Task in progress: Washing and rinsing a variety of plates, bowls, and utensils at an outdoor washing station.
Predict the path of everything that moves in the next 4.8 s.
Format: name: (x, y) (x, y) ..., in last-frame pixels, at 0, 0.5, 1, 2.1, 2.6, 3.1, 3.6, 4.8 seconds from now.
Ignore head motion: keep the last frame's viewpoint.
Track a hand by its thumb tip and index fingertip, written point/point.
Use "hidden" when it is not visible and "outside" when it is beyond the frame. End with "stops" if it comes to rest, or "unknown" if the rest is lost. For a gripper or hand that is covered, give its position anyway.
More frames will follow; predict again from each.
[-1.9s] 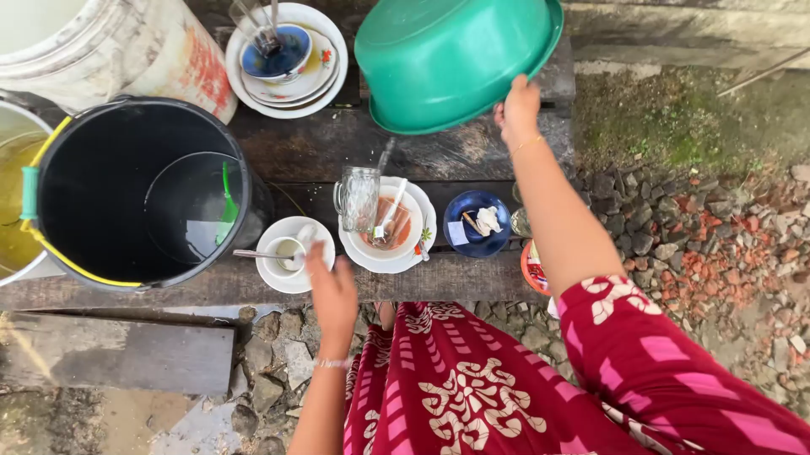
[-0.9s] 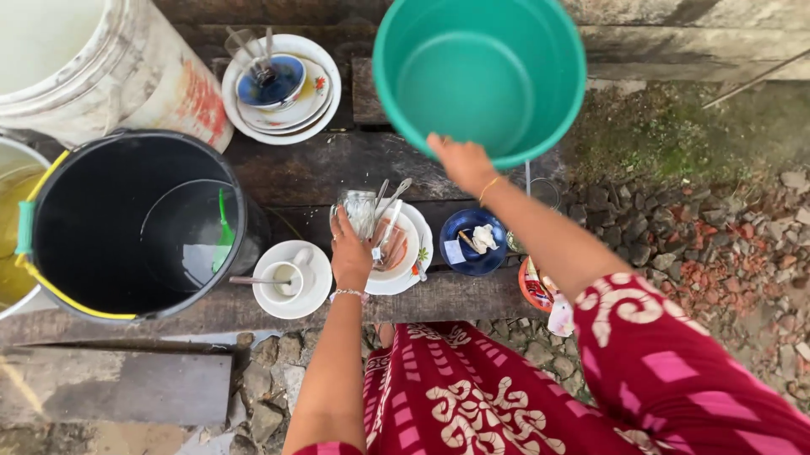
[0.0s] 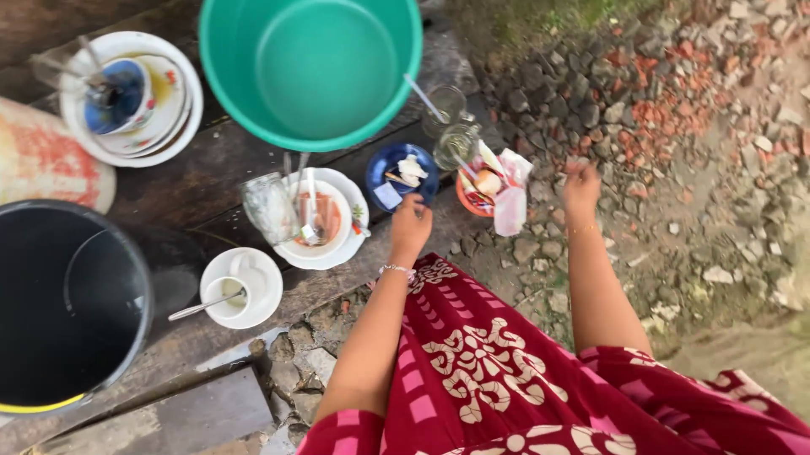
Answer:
small orange bowl: (483, 190) (483, 197) (526, 187) outside outside (684, 299) (540, 207) (431, 171)
bunch of wrappers and food scraps: (500, 187) (507, 187) (558, 182) outside outside (707, 328) (554, 223) (452, 166)
left hand: (428, 210)/(421, 200) (466, 207)/(450, 181) (502, 186)/(503, 156) (696, 448)/(701, 442) outside (724, 317)/(741, 270) (474, 210)/(458, 171) (150, 313)/(111, 310)
right hand: (574, 167)/(570, 164) (518, 190)/(510, 185) (540, 206)/(553, 188) outside outside (674, 305)/(674, 283) (547, 214)/(535, 201) (462, 132)/(444, 125)

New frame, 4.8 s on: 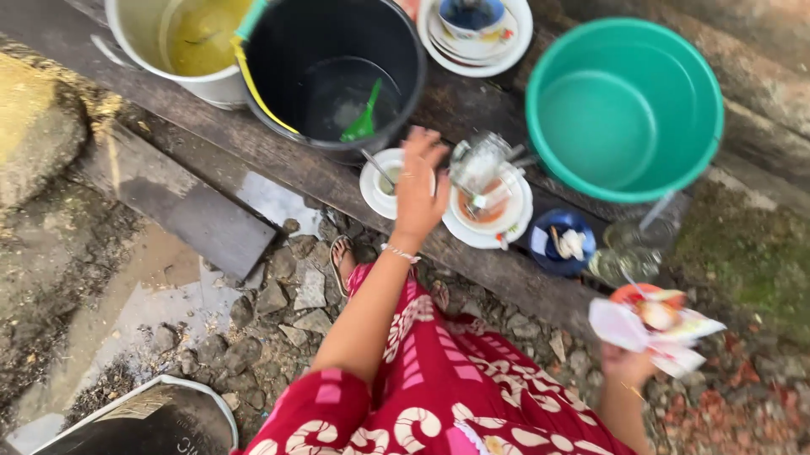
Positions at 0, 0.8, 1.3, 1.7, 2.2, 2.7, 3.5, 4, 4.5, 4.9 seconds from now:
small orange bowl: (645, 316) outside outside outside (519, 69) (450, 126) stops
bunch of wrappers and food scraps: (654, 329) outside (210, 65) (215, 51) (207, 48) stops
small white sachet: hidden (413, 15) (413, 15) (413, 15) (413, 15) (413, 15) (315, 10) (258, 8) (194, 54) (194, 54)
green plastic spoon: (364, 116) (364, 116) (364, 116) (364, 116) (364, 116) (364, 116) (364, 116) (364, 116) (384, 164) (381, 103)
left hand: (443, 172)/(443, 148) outside (177, 60)/(207, 56) (182, 39)/(197, 39) (358, 8)/(358, 3) (272, 54)/(260, 35) (276, 45)/(270, 25) (247, 9)/outside (251, 100)/(247, 66) (297, 164)/(301, 129)
right hand: (671, 318)/(661, 300) outside (220, 48)/outside outside (522, 101)/(539, 92) (476, 121)/(482, 109) (426, 93)/(419, 88) (334, 44)/(324, 43) (387, 146)/(387, 144) (381, 102)/(375, 91)

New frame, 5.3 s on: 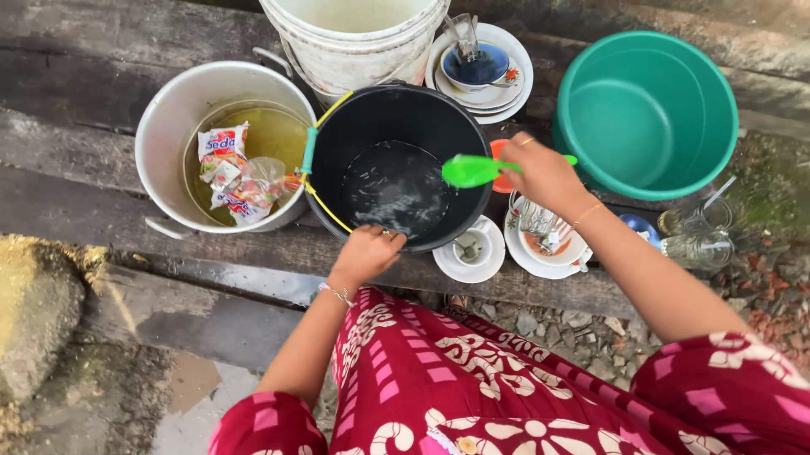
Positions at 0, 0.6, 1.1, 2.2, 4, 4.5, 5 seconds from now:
green plastic spoon: (487, 168) (537, 182) (511, 233) (525, 200) outside (449, 222) (537, 235)
black bucket with yellow handle: (399, 167) (395, 170) (381, 217) (350, 292) outside (250, 245) (367, 131)
left hand: (396, 258)/(396, 242) (408, 253)/(407, 240) (434, 278)/(424, 273) (376, 294)/(356, 317) outside (335, 305)/(338, 293) (406, 221)/(411, 217)
right hand: (508, 173)/(507, 160) (511, 207)/(522, 197) (491, 269)/(506, 246) (514, 228)/(528, 216) (29, 224)/(4, 192) (441, 237)/(437, 234) (528, 253)/(522, 251)

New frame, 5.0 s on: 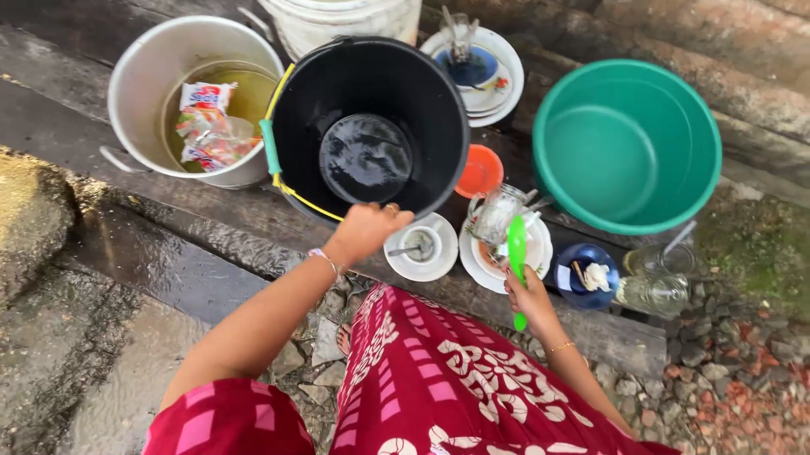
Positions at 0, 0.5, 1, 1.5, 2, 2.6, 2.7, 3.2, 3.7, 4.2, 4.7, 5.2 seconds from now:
green plastic spoon: (518, 257) (478, 264) (431, 208) (445, 216) stops
black bucket with yellow handle: (367, 130) (355, 133) (347, 146) stops
metal teaspoon: (406, 250) (406, 250) (400, 242) (404, 250) (432, 209) (450, 216) stops
white mug: (420, 245) (420, 245) (420, 245) (420, 245) (420, 245) (413, 240) (412, 244) (384, 268) (260, 294) (118, 283) (355, 271) (365, 263)
white saucer: (421, 246) (421, 246) (421, 246) (421, 246) (421, 246) (421, 246) (421, 246) (426, 260) (366, 286) (268, 257) (425, 294) (428, 278)
left hand: (392, 223)/(398, 220) (365, 221)/(371, 213) (382, 255)/(375, 239) (387, 259)/(385, 260) (404, 261)/(377, 247) (420, 267)/(398, 222) (419, 271)/(398, 225) (393, 291)/(376, 239) (263, 301)/(220, 270) (75, 290)/(126, 259) (371, 288)/(337, 258) (383, 282)/(352, 255)
right hand: (508, 274)/(503, 271) (481, 278)/(483, 268) (434, 229)/(432, 215) (419, 255)/(411, 260) (447, 231)/(450, 224) (438, 274)/(447, 275) (430, 274)/(437, 278) (441, 282)/(454, 263) (385, 303)/(400, 279) (287, 271)/(297, 255) (428, 326)/(449, 304) (432, 305)/(445, 290)

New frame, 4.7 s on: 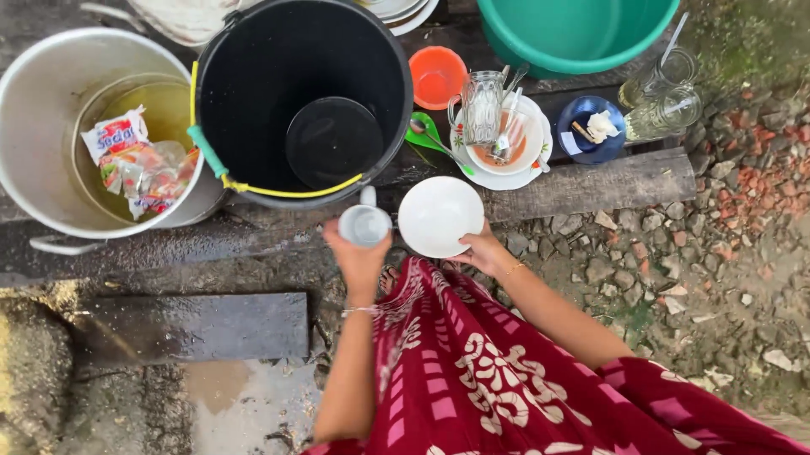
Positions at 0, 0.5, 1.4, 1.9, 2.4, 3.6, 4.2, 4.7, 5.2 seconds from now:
black bucket with yellow handle: (304, 99) (304, 99) (296, 101) (283, 104) (202, 114) (254, 140) stops
white mug: (364, 225) (369, 216) (384, 209) stops
white saucer: (440, 216) (435, 200) (455, 195) stops
aluminium pot: (101, 133) (101, 133) (76, 147) (31, 120) (29, 73) hidden hidden (70, 131) (70, 131)
blue glass plate: (591, 130) (591, 130) (591, 130) (591, 130) (591, 130) (598, 146) (598, 128) (538, 123) (246, 144)
clear plastic straws: (675, 39) (675, 39) (675, 39) (675, 39) (675, 39) (675, 39) (675, 39) outside outside
crumpled white tissue with scraps: (601, 125) (601, 125) (601, 125) (601, 125) (601, 125) (610, 136) (608, 107) (542, 99) (222, 129)
white paper slip: (570, 143) (570, 143) (570, 143) (570, 143) (570, 143) (581, 162) (599, 158) (545, 155) (286, 162)
left hand: (388, 232)/(341, 220) (396, 222)/(354, 212) (147, 196)/(174, 186) (156, 167)/(148, 164) (50, 191)/(76, 183) (544, 153)/(542, 151) (569, 131)/(569, 131) (498, 135)/(499, 126) (207, 179)/(220, 153)
right hand: (457, 243)/(467, 215) (452, 223)/(457, 204) (376, 135)/(378, 117) (371, 136)/(377, 116) (302, 126)/(309, 96) (611, 167)/(610, 166) (664, 126)/(677, 112) (722, 10)/(707, 14) outside

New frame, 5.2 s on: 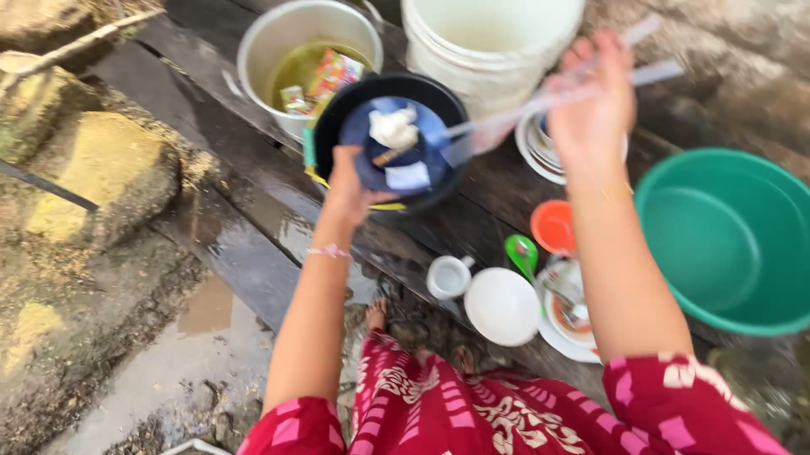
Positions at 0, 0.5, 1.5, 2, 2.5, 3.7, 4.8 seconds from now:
blue glass plate: (397, 147) (254, 65) (297, 60) (287, 12) (297, 3) (262, 35) (265, 46)
blue glass plate: hidden hidden (277, 83) (266, 73) (254, 63) (268, 53) (269, 67)
crumpled white tissue with scraps: (394, 128) (249, 52) (288, 51) (254, 81) (254, 81) hidden hidden
white paper slip: (408, 176) (275, 92) (312, 82) (310, 30) (314, 32) (298, 54) hidden
left hand: (357, 146)/(377, 140) (249, 77)/(258, 68) (263, 80)/(253, 66) (256, 70)/(264, 28) (234, 76)/(215, 61) (254, 67)/(228, 47) (248, 77)/(233, 56)
right hand: (613, 47)/(605, 41) (370, 24)/(383, 33) (342, 76)/(342, 68) (349, 31)/(349, 26) (355, 22)/(362, 19) (308, 68)/(324, 49) (345, 45)/(355, 15)

